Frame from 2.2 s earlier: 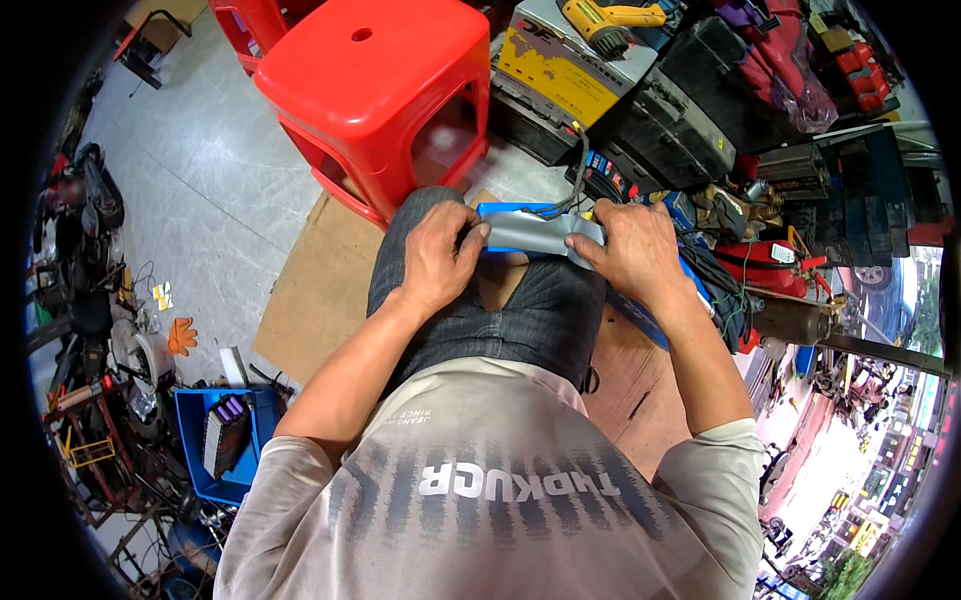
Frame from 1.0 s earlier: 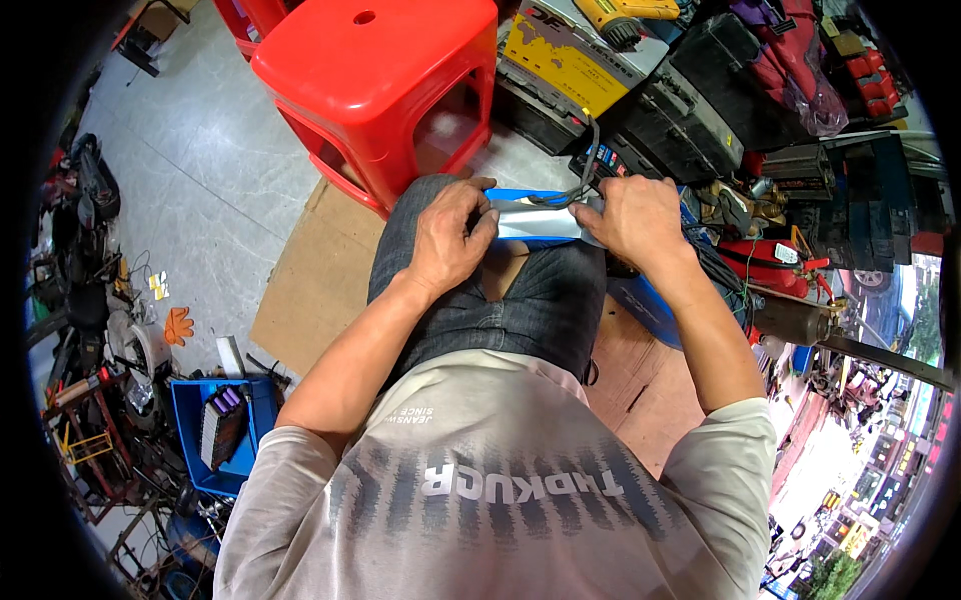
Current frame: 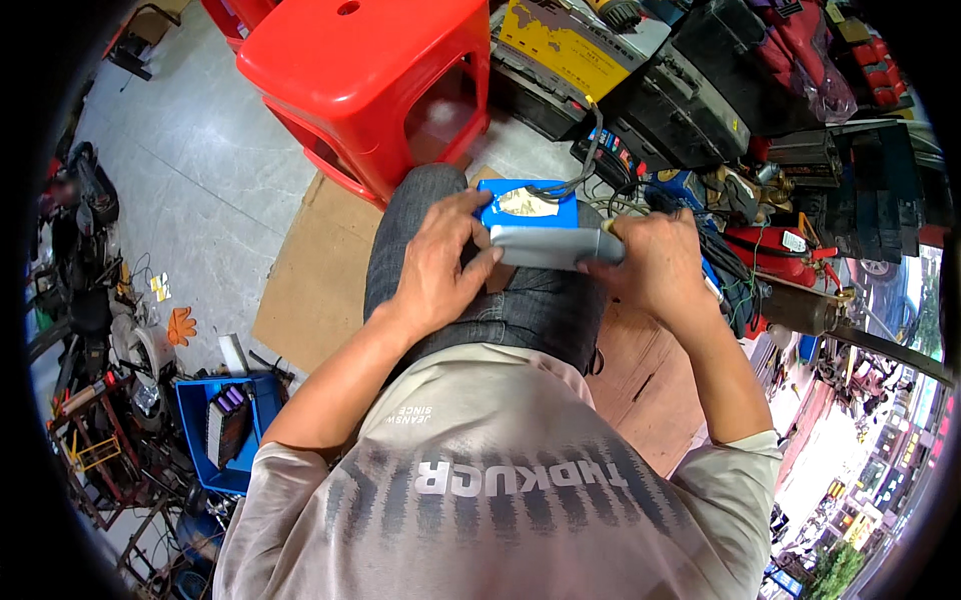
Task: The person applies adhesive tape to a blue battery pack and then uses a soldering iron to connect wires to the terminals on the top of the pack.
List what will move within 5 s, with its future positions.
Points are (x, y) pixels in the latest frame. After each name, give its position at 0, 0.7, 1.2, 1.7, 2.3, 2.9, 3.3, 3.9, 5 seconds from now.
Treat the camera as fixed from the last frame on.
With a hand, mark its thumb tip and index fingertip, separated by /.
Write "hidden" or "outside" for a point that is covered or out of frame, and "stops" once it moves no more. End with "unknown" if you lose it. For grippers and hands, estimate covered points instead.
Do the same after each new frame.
roll of silver duct tape: (610, 246) (597, 208) (598, 207) (599, 212) (595, 203) stops
left hand: (493, 255)/(478, 247) (482, 215)/(466, 209) (486, 211)/(469, 211) (484, 215)/(469, 215) (485, 210)/(471, 211) (485, 209)/(469, 210) (485, 208)/(469, 210) (485, 203)/(470, 206) (484, 207)/(469, 201)
right hand: (590, 266)/(622, 251) (580, 227)/(610, 209) (581, 225)/(610, 208) (576, 232)/(608, 208) (578, 221)/(609, 207) (577, 221)/(609, 206) stops

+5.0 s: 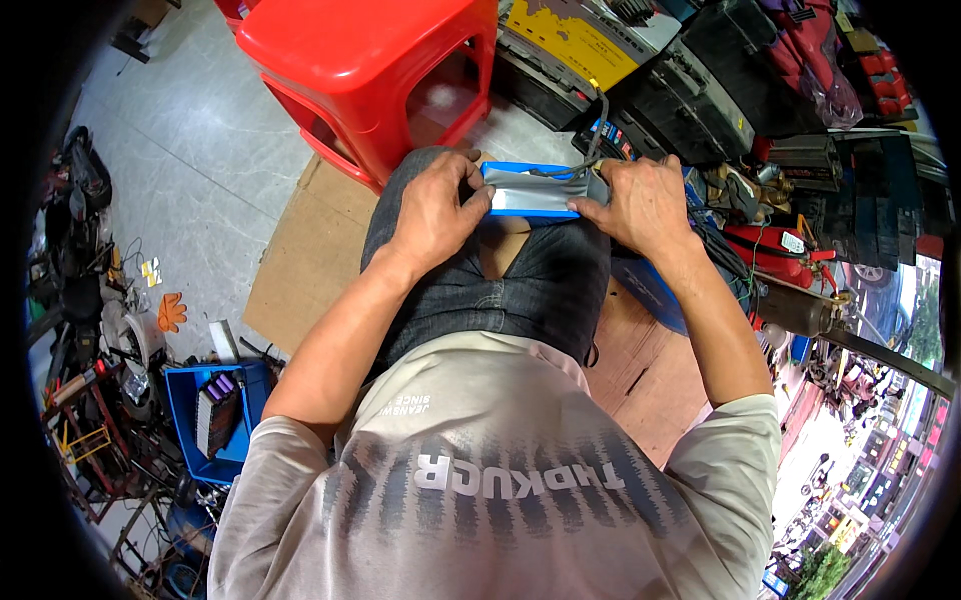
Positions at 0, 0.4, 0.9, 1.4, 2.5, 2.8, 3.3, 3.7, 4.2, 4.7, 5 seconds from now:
left hand: (488, 191)/(472, 185) (485, 193)/(469, 183) (484, 192)/(468, 179) (483, 192)/(467, 174) (529, 269)/(542, 223) (514, 280)/(537, 228) (550, 287)/(551, 255) (546, 291)/(547, 261) (504, 290)/(517, 248) (479, 275)/(481, 246) (488, 265)/(485, 236)

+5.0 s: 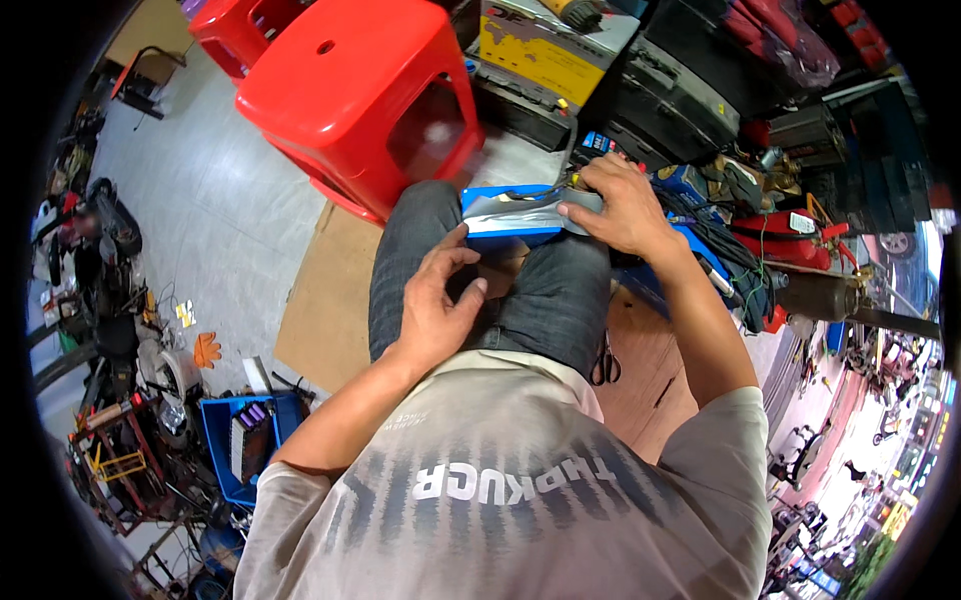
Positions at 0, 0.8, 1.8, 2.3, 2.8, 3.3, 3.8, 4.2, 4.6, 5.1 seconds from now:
roll of silver duct tape: (581, 207) (565, 207) (589, 212) stops
black-handled scissors: (605, 360) (604, 357) (649, 331) (570, 303) (559, 276) (563, 271) (564, 266) stops
left hand: (479, 286)/(473, 259) (593, 236)/(597, 166) (582, 235)/(608, 202) (592, 238)/(621, 209) (596, 238)/(627, 212) (598, 237)/(625, 209) (598, 238)/(624, 207) (599, 238)/(623, 207) stops
right hand: (565, 211)/(584, 191) (592, 369)/(608, 362) (611, 342)/(638, 322) (533, 325)/(564, 310) (524, 290)/(552, 276) (529, 281)/(550, 256) (531, 277)/(548, 257) (529, 278)/(550, 279) stops

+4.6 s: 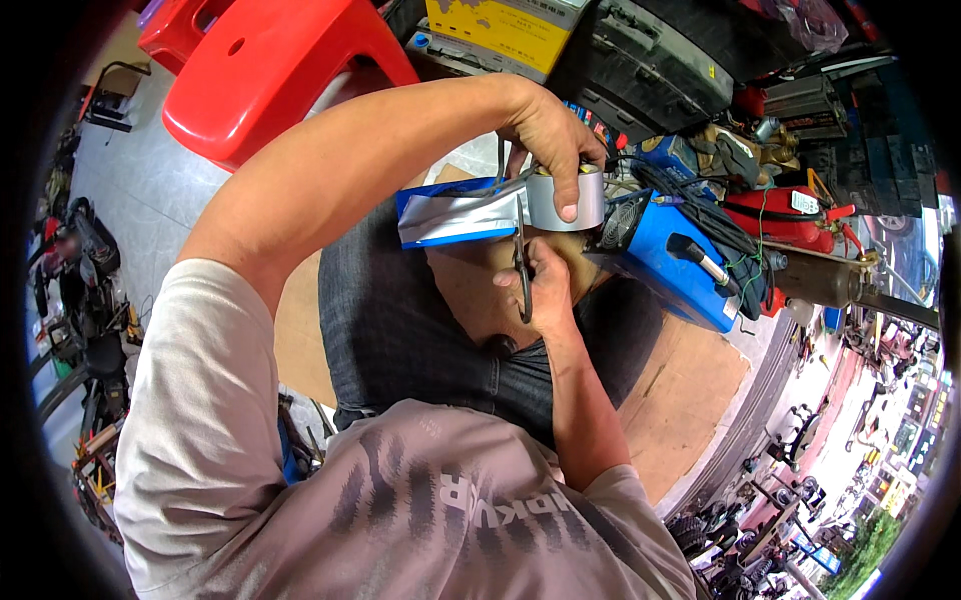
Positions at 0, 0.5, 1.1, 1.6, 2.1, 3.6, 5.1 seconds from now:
blue battery pack with wires: (456, 213) (456, 213) (456, 213) (456, 213) (456, 213) (456, 213) (494, 224)
roll of silver duct tape: (566, 198) (564, 196) (564, 196) (567, 196) (564, 196) (211, 61) (201, 77)
black-handled scissors: (521, 259) (521, 259) (526, 261) (528, 253) (525, 249) (691, 270) (543, 156)
left hand: (564, 226)/(593, 188) (564, 225)/(590, 184) (567, 225)/(589, 179) (567, 225)/(590, 176) (566, 224)/(587, 179) (223, 69)/(216, 21) (463, 283)/(471, 263)
right hand: (486, 272)/(521, 271) (489, 272)/(523, 276) (494, 275)/(530, 273) (494, 270)/(530, 266) (494, 265)/(525, 255) (689, 288)/(702, 290) (537, 140)/(516, 159)

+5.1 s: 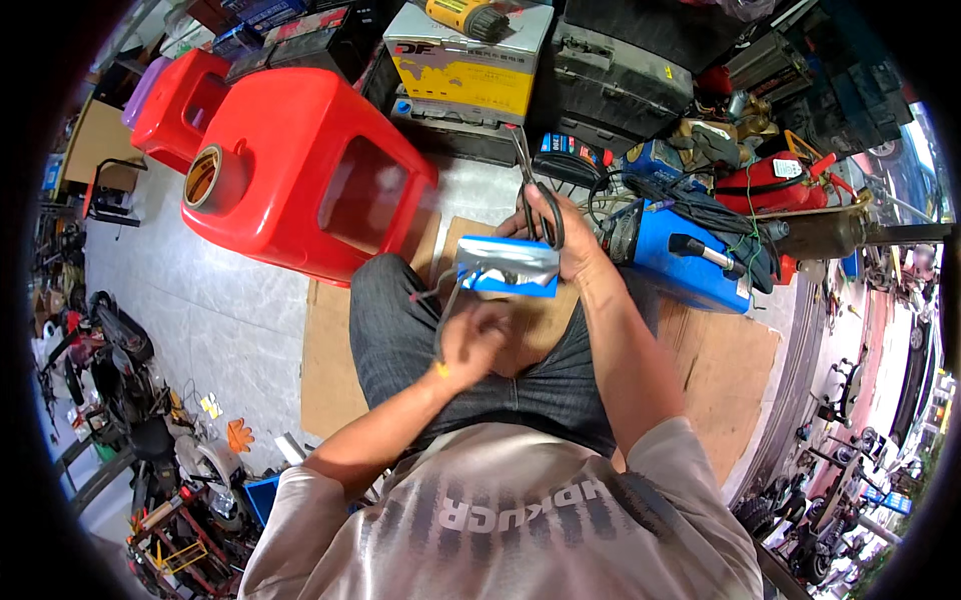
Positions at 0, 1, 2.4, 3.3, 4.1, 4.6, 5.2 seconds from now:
blue battery pack with wires: (508, 267) (507, 291) (505, 270) stops
black-handled scissors: (536, 196) (631, 276) (519, 311) (586, 349) (559, 336) (548, 328) (544, 327)
left hand: (491, 324)/(494, 304) (483, 322)/(459, 265) (522, 383)/(502, 380) (530, 313)/(545, 320) (536, 313)/(544, 314) stops
right hand: (527, 185)/(514, 203) (630, 282)/(601, 271) (501, 332)/(525, 316) (568, 359)/(584, 343) (544, 336)/(549, 360) (530, 330)/(548, 358) (539, 310)/(527, 357)

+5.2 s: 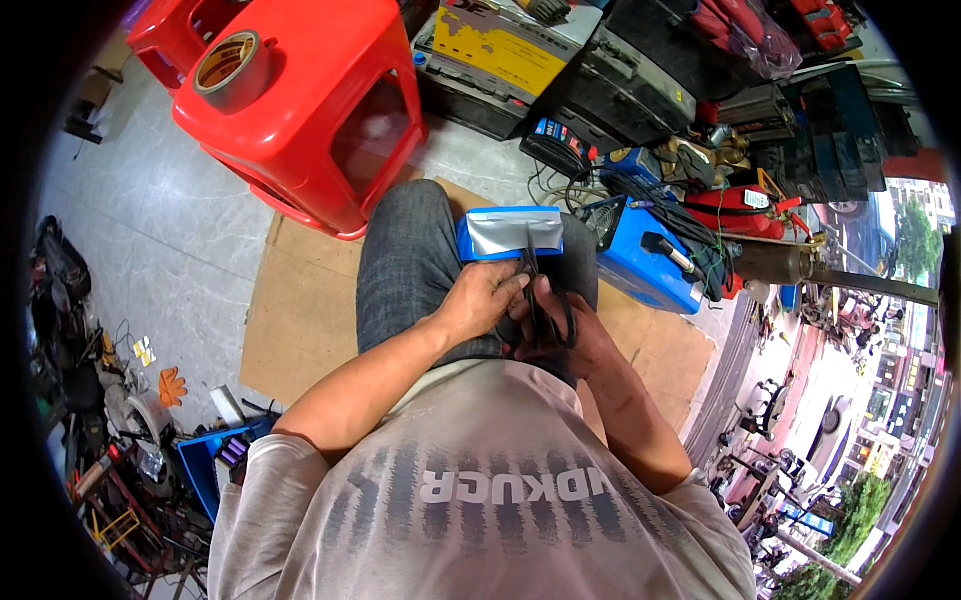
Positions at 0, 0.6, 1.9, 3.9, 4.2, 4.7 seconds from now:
left hand: (521, 279)/(526, 276) (523, 280)/(529, 279) (519, 279)/(523, 278) (469, 280)/(492, 212) (466, 269)/(500, 201) (469, 267)/(524, 224)
right hand: (545, 271)/(515, 318) (547, 269)/(518, 319) (528, 284)/(524, 330) (523, 274)/(518, 256) (514, 277)/(513, 262) (518, 280)/(520, 262)

